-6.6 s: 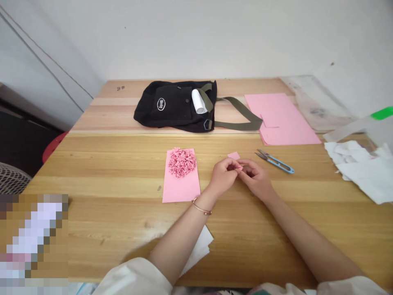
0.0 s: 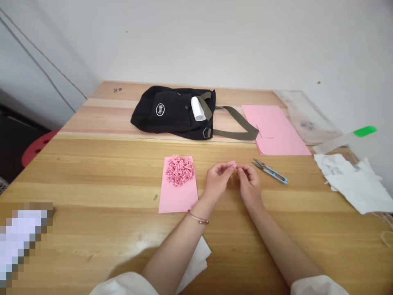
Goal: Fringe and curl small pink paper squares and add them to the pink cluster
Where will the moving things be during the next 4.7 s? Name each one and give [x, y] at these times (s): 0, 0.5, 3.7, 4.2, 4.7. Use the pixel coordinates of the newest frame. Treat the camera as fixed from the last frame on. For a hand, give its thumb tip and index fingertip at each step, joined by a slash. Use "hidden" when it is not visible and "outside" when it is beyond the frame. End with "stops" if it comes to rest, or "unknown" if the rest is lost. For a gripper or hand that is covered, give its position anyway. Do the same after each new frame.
small fringed pink paper curl: [236, 167] [236, 169] [191, 164] [189, 166] hidden
right hand: [239, 168]/[237, 168] [239, 169]/[236, 167] [193, 164]/[192, 161] [195, 168]/[188, 161] [232, 158]/[227, 154]

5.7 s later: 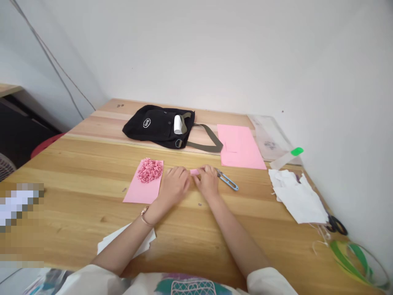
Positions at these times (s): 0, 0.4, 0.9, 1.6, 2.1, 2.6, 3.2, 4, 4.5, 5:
small pink paper piece: [195, 172] [190, 175] [199, 184] [196, 182] [202, 188] [203, 186] [200, 182] [201, 184] stops
blue thread snips: [227, 180] [227, 180] [223, 177] [220, 180] [213, 184] [213, 182] [205, 188] [206, 189] stops
left hand: [187, 177]/[190, 177] [189, 176]/[191, 172] [198, 184]/[197, 181] [196, 185]/[194, 180] [200, 189]/[199, 184] [201, 188]/[198, 191] [198, 185]/[196, 188] [201, 189]/[200, 193] stops
right hand: [195, 174]/[196, 172] [193, 180]/[192, 177] [224, 180]/[226, 176] [222, 180]/[220, 176] [209, 188]/[208, 187] [212, 185]/[207, 188] [208, 189]/[203, 192] unknown

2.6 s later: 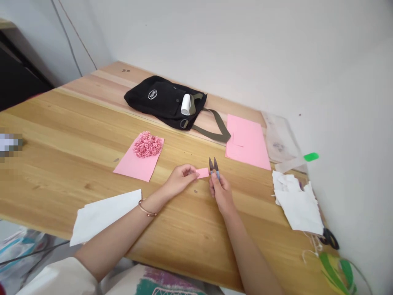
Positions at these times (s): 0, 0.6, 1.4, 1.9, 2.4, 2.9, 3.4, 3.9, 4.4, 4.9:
blue thread snips: [214, 170] [204, 175] [205, 177] [206, 178] [207, 179] [207, 178] [206, 178] [210, 173] [210, 176] [213, 170]
left hand: [200, 174]/[196, 177] [198, 171]/[195, 173] [200, 175]/[199, 179] [201, 176]/[199, 179] [201, 176]/[197, 179] [202, 177]/[199, 179] [202, 176]/[201, 178] [202, 173]/[204, 175] [206, 182]/[205, 188] [203, 177]/[204, 182]

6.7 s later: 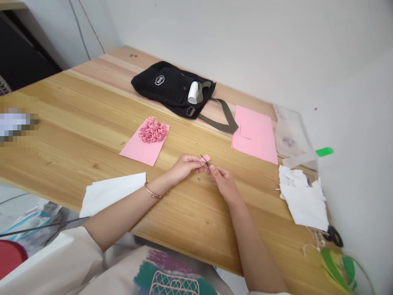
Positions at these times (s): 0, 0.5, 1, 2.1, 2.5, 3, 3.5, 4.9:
small pink paper piece: [205, 160] [203, 161] [202, 162] [209, 166] [208, 168] [209, 167] [200, 155] [201, 160]
blue thread snips: [208, 165] [214, 165] [215, 163] [219, 163] [218, 163] [219, 162] [213, 162] [211, 166]
left hand: [207, 163]/[203, 172] [207, 162]/[208, 168] [208, 174]/[205, 178] [209, 166]/[208, 168] [211, 169]/[208, 171] [209, 166]/[208, 168] [203, 154]/[198, 159] [203, 161]/[200, 163]
right hand: [210, 166]/[207, 176] [218, 161]/[210, 175] [213, 165]/[210, 165] [211, 166]/[211, 169] [211, 166]/[210, 171] [211, 165]/[211, 170] [216, 166]/[210, 162] [214, 170]/[210, 169]

